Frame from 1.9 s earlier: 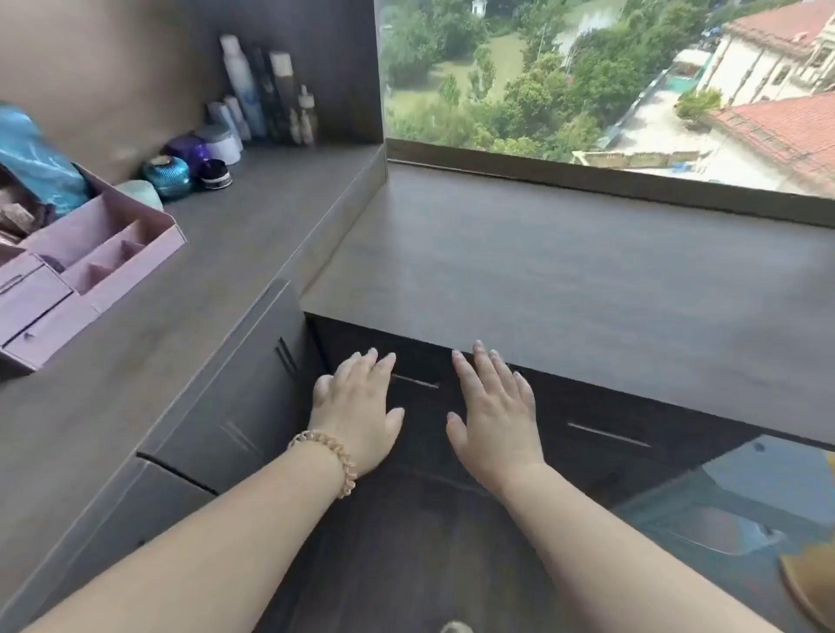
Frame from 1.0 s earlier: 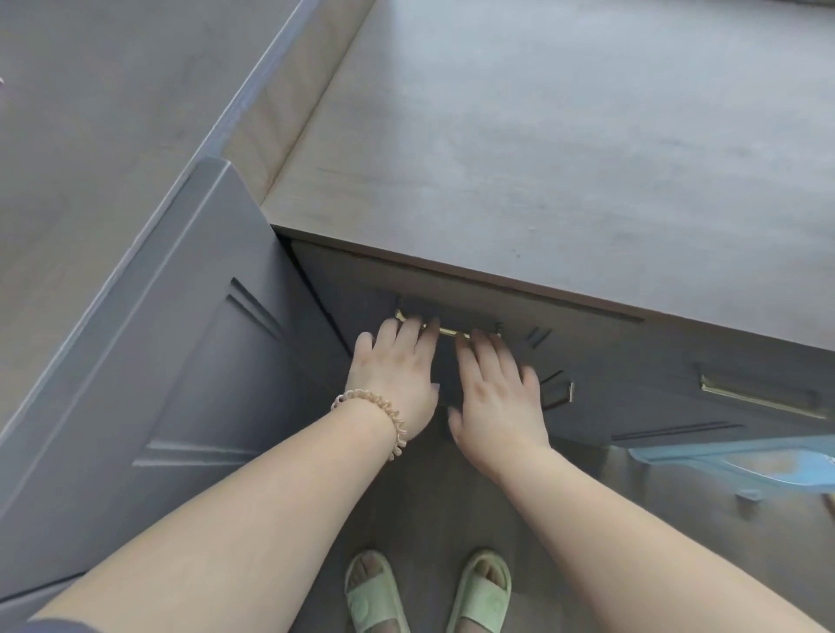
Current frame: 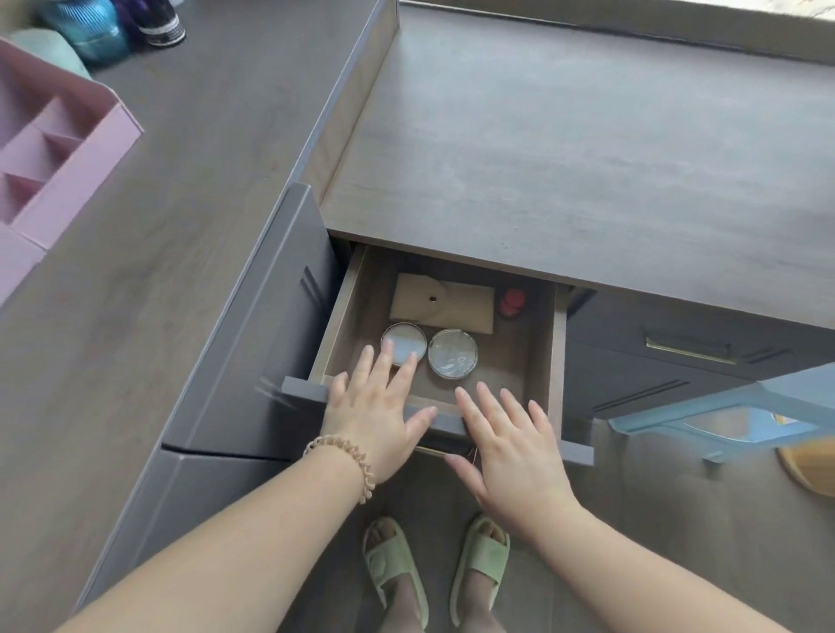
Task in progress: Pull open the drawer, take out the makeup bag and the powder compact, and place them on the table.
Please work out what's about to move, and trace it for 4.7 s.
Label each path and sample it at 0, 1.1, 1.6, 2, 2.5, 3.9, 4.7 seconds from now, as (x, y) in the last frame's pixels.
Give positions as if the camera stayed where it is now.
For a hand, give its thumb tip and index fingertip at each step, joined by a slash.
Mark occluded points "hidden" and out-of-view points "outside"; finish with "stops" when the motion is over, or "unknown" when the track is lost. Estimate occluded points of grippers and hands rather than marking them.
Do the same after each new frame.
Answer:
gray wooden drawer: (444, 359) (428, 385) stops
beige makeup pouch: (444, 303) (438, 330) (452, 291) (672, 213) outside hidden outside
smooth silver round compact: (404, 343) (404, 343) (404, 343) (404, 343) hidden (408, 369) (490, 258)
clear-rimmed round powder compact: (453, 354) (453, 354) (453, 354) (453, 354) hidden (461, 375) (545, 288)
left hand: (434, 401)/(414, 346) (412, 336)/(382, 314) (439, 274)/(429, 267) (657, 186)/(633, 173) outside (412, 407)/(392, 340) (503, 296)/(463, 227)
right hand: (451, 453)/(468, 401) (427, 363)/(442, 334) (469, 307)/(497, 258) (724, 245)/(712, 244) outside (460, 388)/(437, 337) (527, 349)/(523, 273)

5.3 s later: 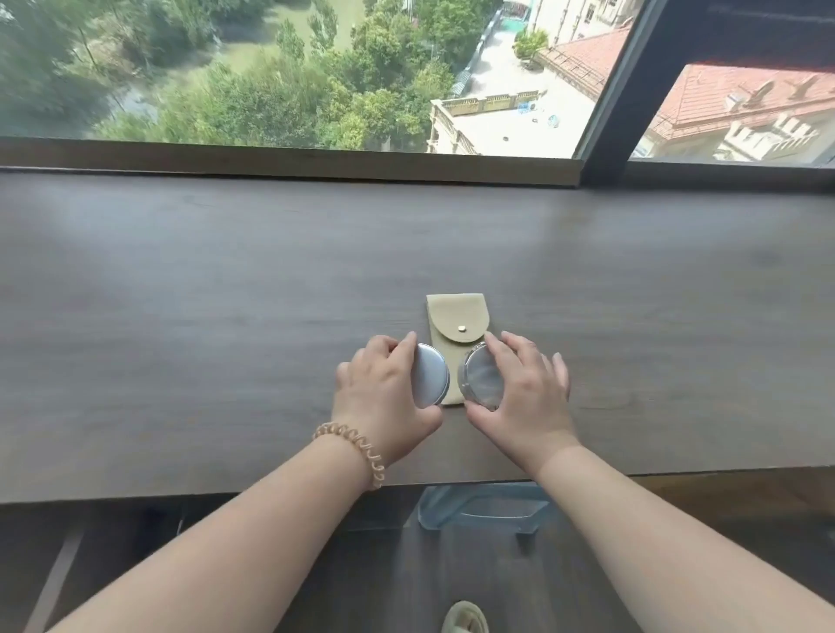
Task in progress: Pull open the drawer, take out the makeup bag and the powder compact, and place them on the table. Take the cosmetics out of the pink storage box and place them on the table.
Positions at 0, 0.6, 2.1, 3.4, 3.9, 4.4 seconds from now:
smooth silver round compact: (424, 375) (538, 343) hidden hidden hidden hidden
clear-rimmed round powder compact: (484, 376) (586, 349) hidden hidden hidden hidden
left hand: (440, 401)/(418, 328) (544, 361)/(520, 305) unknown
right hand: (464, 401)/(484, 335) (556, 371)/(575, 309) unknown

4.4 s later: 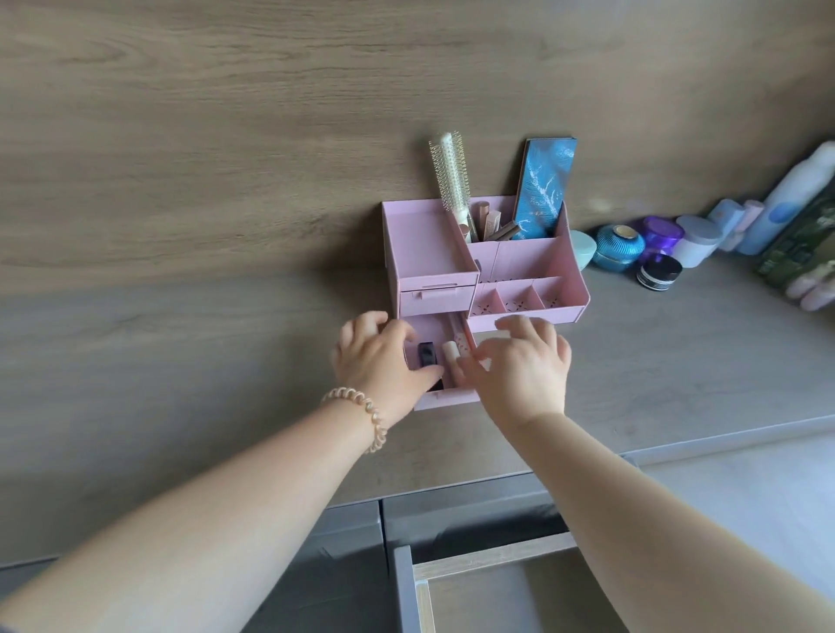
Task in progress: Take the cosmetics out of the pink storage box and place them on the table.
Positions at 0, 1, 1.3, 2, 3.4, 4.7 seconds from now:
black and silver lipstick: (429, 363) (501, 311) (745, 462) outside hidden hidden
black lipstick cap: (427, 352) (510, 298) (744, 439) hidden hidden hidden
pink lip gloss tube: (458, 372) (526, 340) (796, 470) hidden hidden hidden
white lip gloss applicator cap: (450, 351) (534, 315) (801, 436) hidden hidden hidden
left hand: (436, 366)/(412, 340) (502, 326)/(501, 329) (770, 500)/(789, 487) unknown
right hand: (463, 347)/(474, 363) (525, 329)/(521, 348) (804, 456)/(785, 453) unknown

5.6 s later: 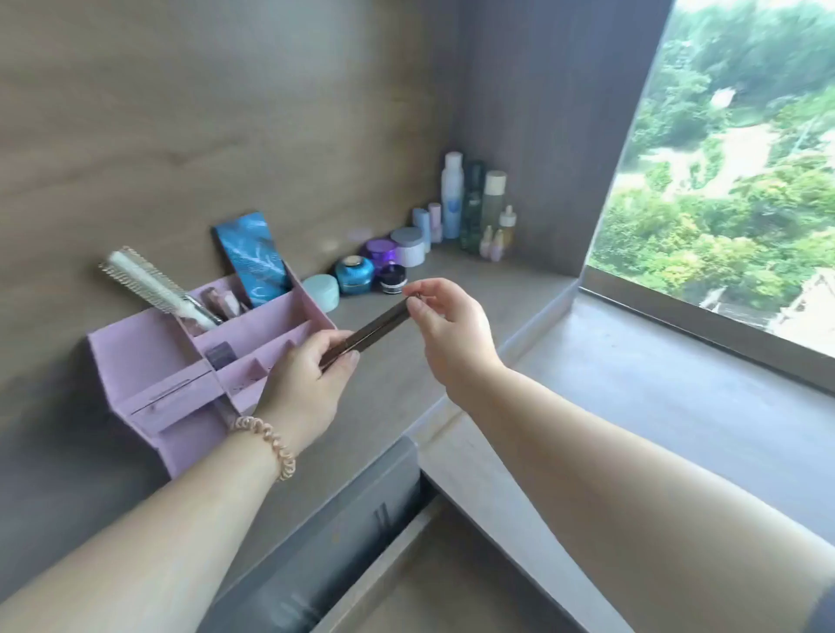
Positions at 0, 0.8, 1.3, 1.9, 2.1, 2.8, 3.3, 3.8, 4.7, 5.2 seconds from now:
pair of dark makeup pencils: (369, 333) outside outside outside outside stops
left hand: (358, 353)/(360, 350) outside outside outside outside outside unknown
right hand: (407, 301)/(400, 296) outside outside outside outside outside unknown

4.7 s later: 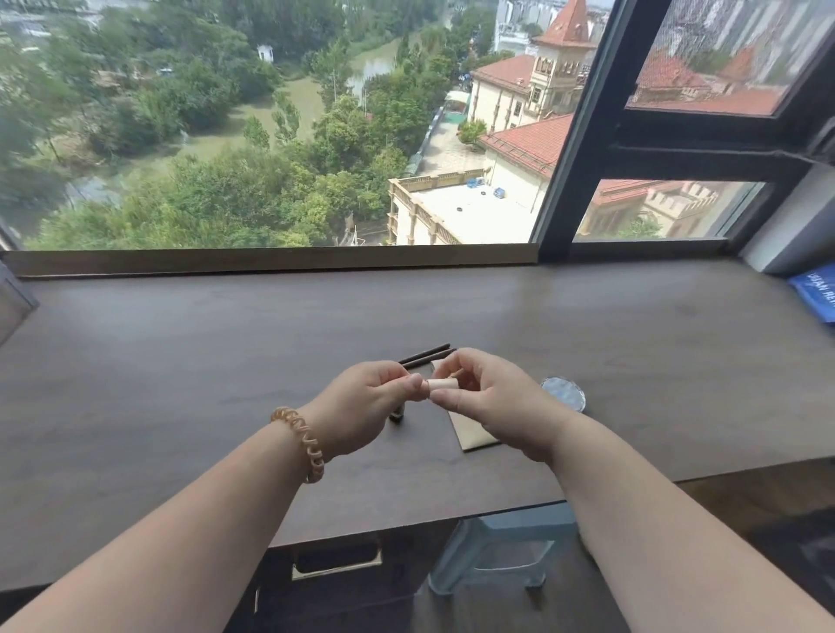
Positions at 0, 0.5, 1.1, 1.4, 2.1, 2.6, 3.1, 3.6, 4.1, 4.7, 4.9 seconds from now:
black and silver lipstick: (397, 414) (397, 414) (397, 414) (397, 414) (397, 414) (397, 414) (399, 394) (423, 351) (388, 322) (377, 428) (367, 434)
black lipstick cap: (398, 397) (398, 397) (398, 397) (398, 397) (398, 397) (398, 397) (410, 381) (444, 347) (552, 333) (446, 409) (410, 412)
pink lip gloss tube: (417, 386) (403, 408) (323, 386) (330, 433) (324, 421) stops
white lip gloss applicator cap: (444, 384) (428, 406) (431, 388) (384, 438) (349, 419) stops
left hand: (420, 372)/(425, 396) (413, 401)/(401, 423) (340, 403)/(341, 393) (341, 441)/(340, 432) (329, 423)/(333, 420) (333, 426)/(322, 405) (351, 399)/(344, 369) (441, 348)/(424, 360) (390, 333)/(399, 338) (393, 437)/(390, 441) (379, 434)/(374, 441)
right hand: (426, 383)/(432, 385) (413, 418)/(415, 404) (414, 402)/(424, 394) (374, 447)/(379, 442) (346, 422)/(346, 417) (353, 441)/(359, 418) (399, 384)/(402, 370) (435, 320)/(439, 345) (552, 315)/(547, 328) (434, 413)/(431, 397) (404, 430)/(406, 415)

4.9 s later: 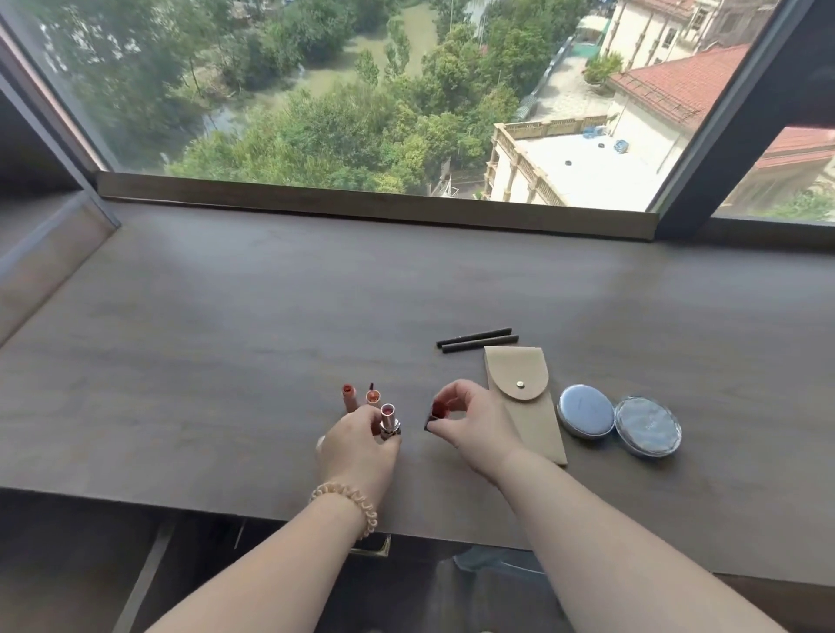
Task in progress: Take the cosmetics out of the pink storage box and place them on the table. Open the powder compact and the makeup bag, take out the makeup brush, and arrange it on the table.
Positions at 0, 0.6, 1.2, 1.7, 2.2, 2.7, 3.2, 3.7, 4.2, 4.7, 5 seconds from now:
black and silver lipstick: (389, 420) (384, 410) (381, 415) (379, 415) (389, 413) (415, 409) (416, 414) (378, 414) (384, 413) (390, 415) (390, 415)
black lipstick cap: (436, 414) (404, 391) stops
left hand: (399, 427)/(391, 434) (391, 418)/(381, 414) (388, 419)/(377, 413) (392, 412)/(375, 408) (402, 405)/(397, 420) (414, 399)/(421, 410) (424, 404)/(420, 413) (391, 413)/(381, 409) (396, 413)/(362, 406) (527, 413)/(509, 385) (572, 439)/(566, 408)
right hand: (428, 428)/(433, 412) (404, 393)/(400, 384) (403, 395)/(398, 388) (409, 409)/(409, 373) (392, 434)/(414, 427) (404, 423)/(414, 422) (427, 393)/(407, 419) (426, 423)/(428, 432) (458, 422)/(458, 420) (612, 440)/(637, 389) (631, 440)/(648, 391)

